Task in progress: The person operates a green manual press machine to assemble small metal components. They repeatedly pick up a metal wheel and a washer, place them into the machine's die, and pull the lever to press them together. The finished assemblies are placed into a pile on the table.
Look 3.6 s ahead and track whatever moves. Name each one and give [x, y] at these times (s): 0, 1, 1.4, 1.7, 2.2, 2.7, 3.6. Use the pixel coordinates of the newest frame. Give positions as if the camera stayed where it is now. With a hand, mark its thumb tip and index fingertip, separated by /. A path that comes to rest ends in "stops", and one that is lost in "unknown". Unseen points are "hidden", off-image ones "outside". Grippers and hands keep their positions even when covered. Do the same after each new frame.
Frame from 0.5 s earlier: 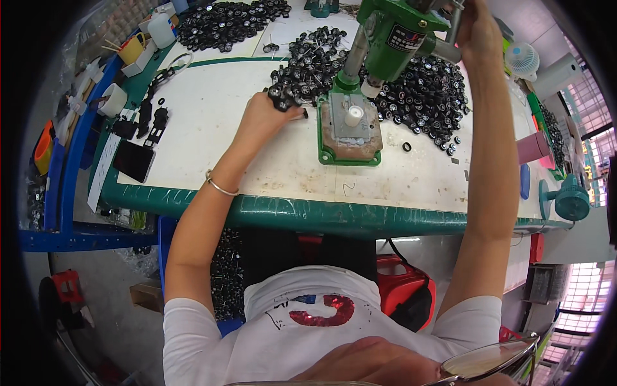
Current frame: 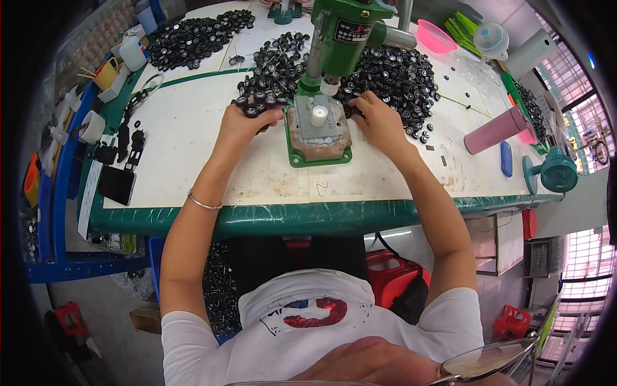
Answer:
bunch of black wheels on metal axles: [256, 104] [297, 97] [304, 93] [305, 91] [301, 96] [299, 98] [156, 207]
metal press lever: [406, 14] [406, 14] [406, 14] [416, 10] [417, 16] [423, 20] [413, 13]
small black wheel: [352, 109] [332, 111] [321, 112] [321, 112] [321, 112] [321, 112] hidden
left hand: [281, 115]/[275, 112] [321, 108]/[318, 99] [333, 102]/[328, 96] [332, 103]/[327, 95] [329, 107]/[323, 98] [330, 108]/[324, 99] [178, 211]/[173, 200]
right hand: [357, 116]/[355, 104] [327, 115]/[330, 97] [429, 11]/[409, 6] outside outside outside/[484, 3] [410, 40]/[399, 42]

